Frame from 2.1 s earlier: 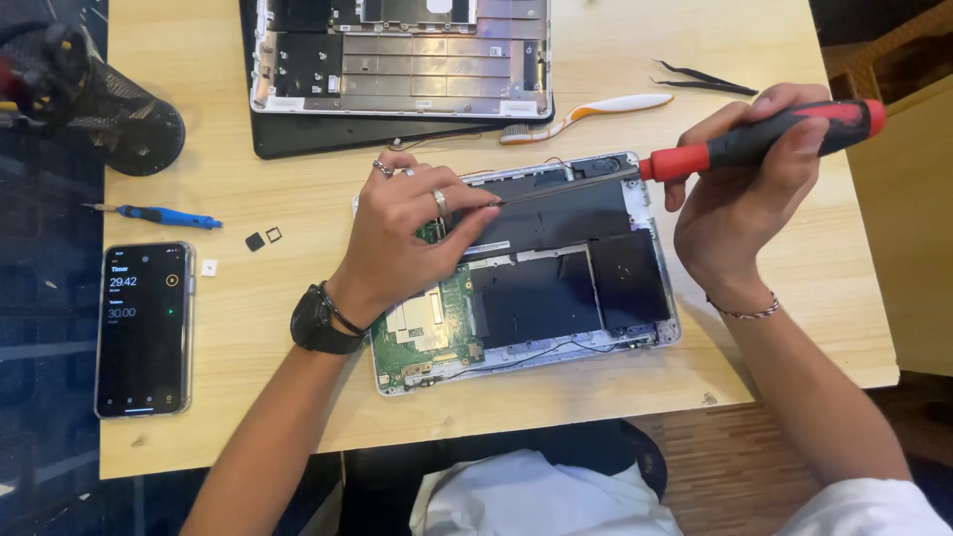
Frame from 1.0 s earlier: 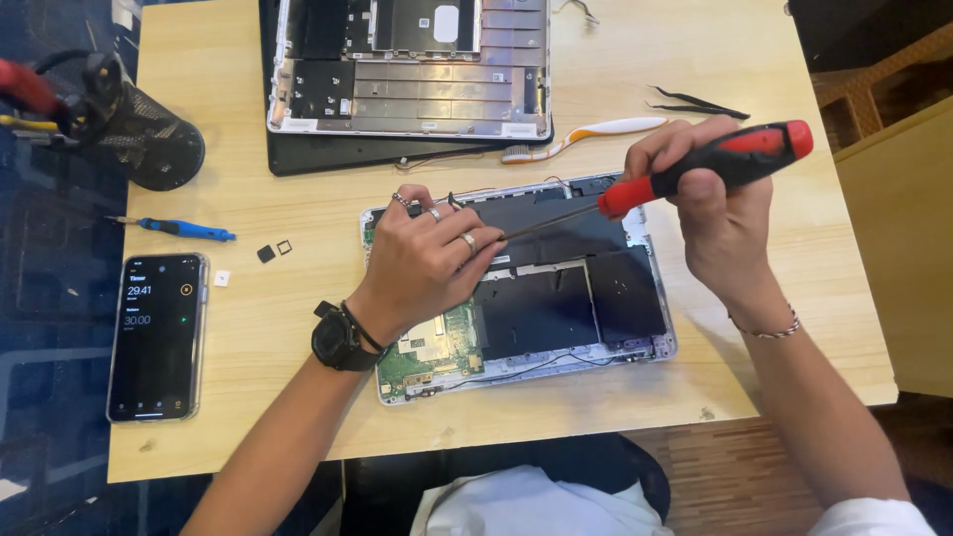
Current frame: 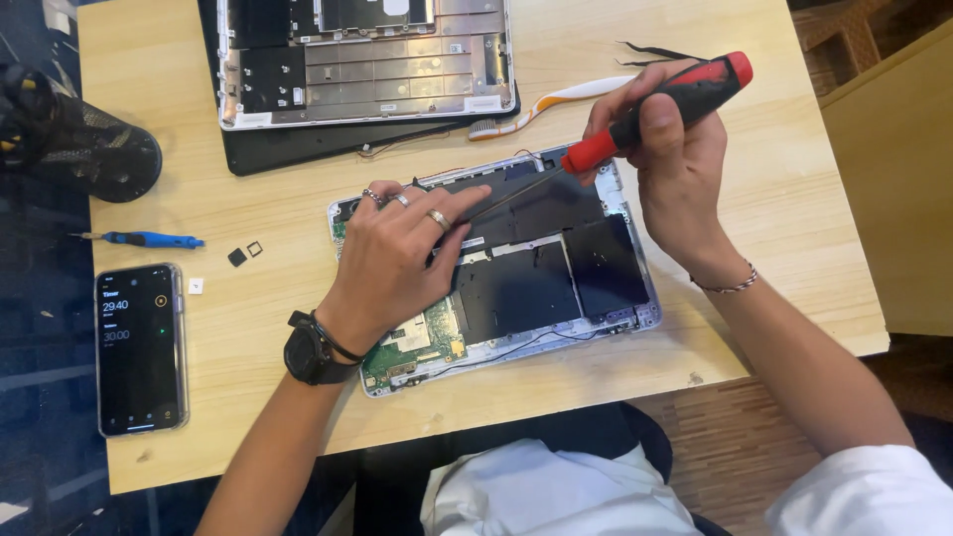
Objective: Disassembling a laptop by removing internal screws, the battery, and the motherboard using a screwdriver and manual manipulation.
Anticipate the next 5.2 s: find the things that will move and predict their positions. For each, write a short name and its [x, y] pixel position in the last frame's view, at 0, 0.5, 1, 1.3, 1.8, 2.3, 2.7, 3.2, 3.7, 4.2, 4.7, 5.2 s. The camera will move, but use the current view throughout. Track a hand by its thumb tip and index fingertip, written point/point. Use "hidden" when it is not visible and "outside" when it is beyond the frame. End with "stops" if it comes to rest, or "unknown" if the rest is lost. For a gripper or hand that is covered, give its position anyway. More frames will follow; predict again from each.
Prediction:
red and black screwdriver: [610, 141] [686, 81] [682, 96] [685, 95] [694, 89] [703, 87] [695, 86] [531, 173] [404, 117] [405, 130] [406, 123] [404, 137]
silver laptop bottom cover: [365, 45] [360, 27] [362, 22] [362, 25] [359, 27] [359, 27] [358, 27] [337, 28] stops
left hand: [461, 221]/[485, 189] [299, 155]/[317, 121] [288, 185]/[303, 119] [314, 187]/[285, 97] [284, 208]/[283, 194] [318, 162]/[313, 170] [351, 69]/[333, 45] [376, 143]/[373, 148] [356, 144]/[354, 148] [355, 148]/[361, 147] [360, 152]/[376, 152] [361, 152]/[378, 152]
right hand: [654, 98]/[639, 97] [748, 22]/[729, 38] [735, 24]/[713, 48] [736, 22]/[718, 46] [752, 14]/[726, 46] [770, 11]/[736, 43] [761, 19]/[726, 42] [555, 123]/[559, 110] [367, 89]/[396, 65] [368, 128]/[393, 103] [381, 107]/[406, 76] [373, 131]/[394, 96]

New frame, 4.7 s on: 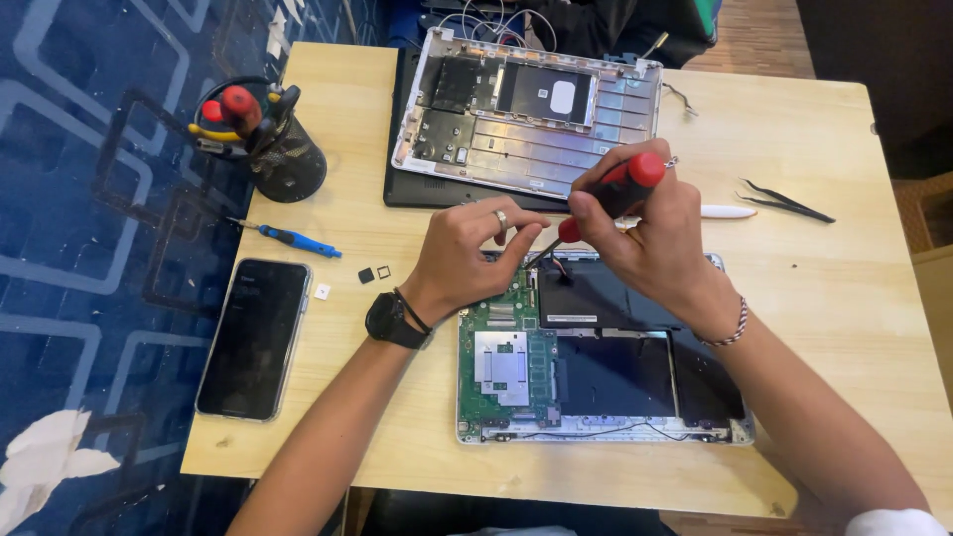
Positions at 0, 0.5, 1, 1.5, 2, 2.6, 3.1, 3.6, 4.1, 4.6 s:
red and black screwdriver: [596, 211] [592, 222] [601, 227] [584, 212] [592, 217] [589, 233] [573, 212] [586, 214] [557, 215] [568, 213]
left hand: [541, 223]/[548, 226] [539, 223]/[549, 226] [537, 222]/[546, 228] [549, 258]/[561, 250] [554, 257]/[529, 259] [568, 254]/[559, 256] [540, 244]/[549, 254] [554, 249]/[565, 245] [526, 244]/[524, 248] [549, 256]/[547, 250]
right hand: [581, 194]/[607, 175] [569, 211]/[593, 188] [577, 213]/[601, 190] [558, 218]/[572, 186] [547, 209]/[615, 186] [536, 215]/[598, 189] [552, 213]/[560, 183] [576, 219]/[585, 190] [529, 204]/[556, 188] [512, 221]/[569, 187]

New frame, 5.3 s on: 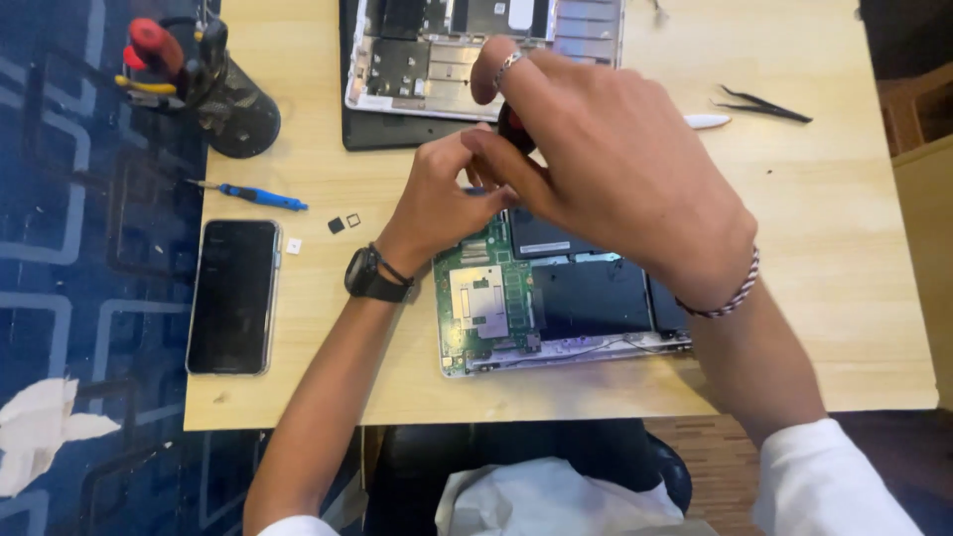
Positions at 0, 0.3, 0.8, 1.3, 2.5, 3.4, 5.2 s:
red and black screwdriver: [514, 134] [511, 139] [521, 125] [525, 134] [532, 121] [434, 122] [586, 64]
left hand: [525, 190]/[506, 170] [514, 191]/[492, 193] [523, 189]/[498, 188] [491, 177]/[500, 182] [523, 204]/[512, 156] [477, 178]/[491, 168] [434, 110]/[439, 99]
right hand: [472, 135]/[503, 100] [460, 149]/[523, 106] [466, 124]/[520, 68] [499, 108]/[518, 93] [501, 127]/[507, 54] [440, 155]/[443, 78] [570, 37]/[581, 71]

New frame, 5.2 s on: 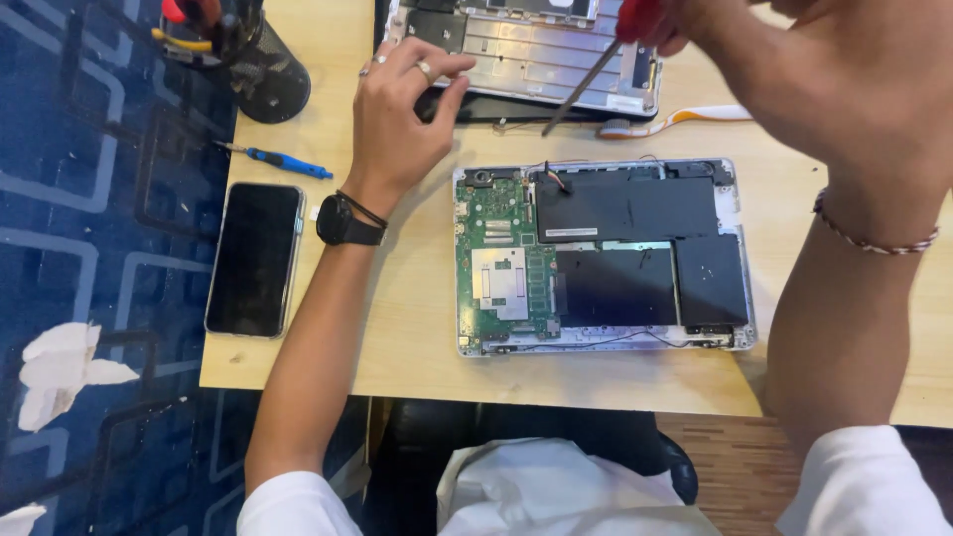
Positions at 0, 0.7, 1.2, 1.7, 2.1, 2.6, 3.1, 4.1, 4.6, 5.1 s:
red and black screwdriver: [637, 21] [504, 81] [467, 153] [466, 155] [475, 174] [481, 191] [482, 228] [467, 231] [474, 223] [460, 226]
left hand: [468, 77]/[474, 65] [458, 81]/[462, 91] [459, 84]/[460, 94] [450, 77]/[453, 86] [454, 81]/[458, 89] [465, 233]/[489, 201] [467, 253]/[448, 271] [478, 259]/[467, 257] [475, 252]/[470, 256] [456, 253]/[470, 246]
right hand: outside/[631, 29] [481, 117]/[507, 37] [451, 198]/[469, 125] [451, 202]/[468, 126] [464, 222]/[470, 171] [479, 244]/[468, 203] [424, 289]/[434, 163] [461, 265]/[486, 247] [438, 263]/[460, 184] [437, 238]/[449, 193]

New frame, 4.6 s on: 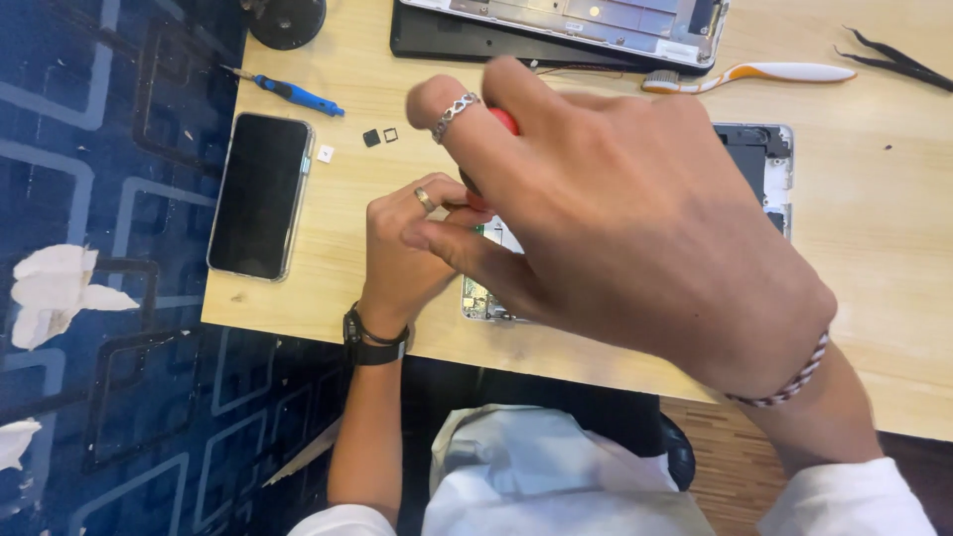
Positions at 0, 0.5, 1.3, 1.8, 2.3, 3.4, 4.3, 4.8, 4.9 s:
red and black screwdriver: [482, 179] [467, 181] [501, 174] [471, 198] [484, 197] [644, 100] hidden hidden hidden
left hand: [484, 213]/[478, 216] [464, 212]/[479, 205] [485, 214]/[478, 215] [477, 215]/[478, 223] [477, 217]/[464, 230] [478, 226]/[480, 223] [474, 223]/[457, 207] outside/[487, 12] outside
right hand: [435, 218]/[465, 128] [434, 189]/[451, 137] [417, 216]/[517, 148] [406, 239]/[456, 150] [409, 233]/[476, 157] [608, 43]/outside unknown

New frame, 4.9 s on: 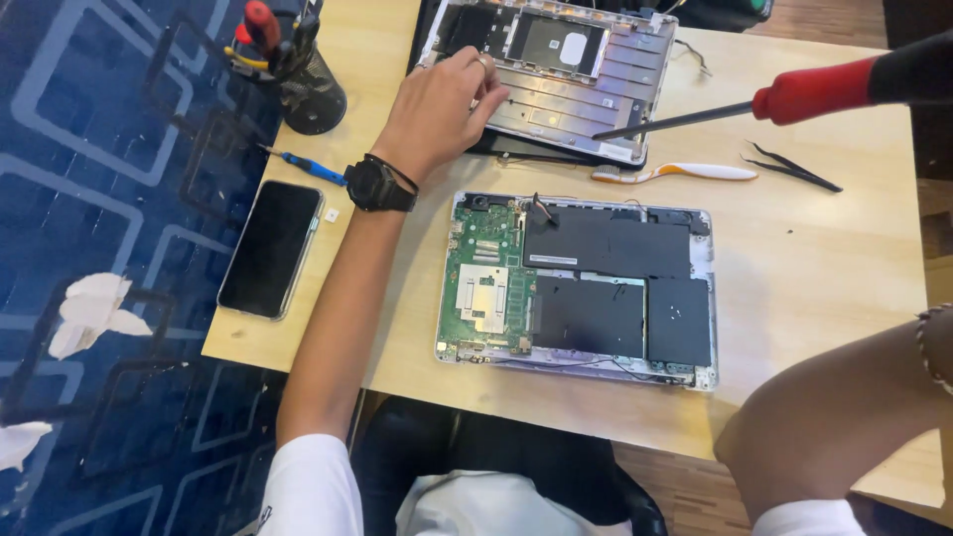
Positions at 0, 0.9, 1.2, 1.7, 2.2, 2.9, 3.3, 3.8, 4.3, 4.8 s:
red and black screwdriver: hidden [513, 244] [497, 244] [500, 243] [536, 253] [608, 257] [619, 257] [626, 260] [626, 263] [628, 279]
left hand: [505, 90]/[485, 97] [487, 121]/[495, 131] [484, 119]/[481, 141] [468, 114]/[469, 145] [463, 126]/[476, 130] [516, 285]/[522, 227] stops

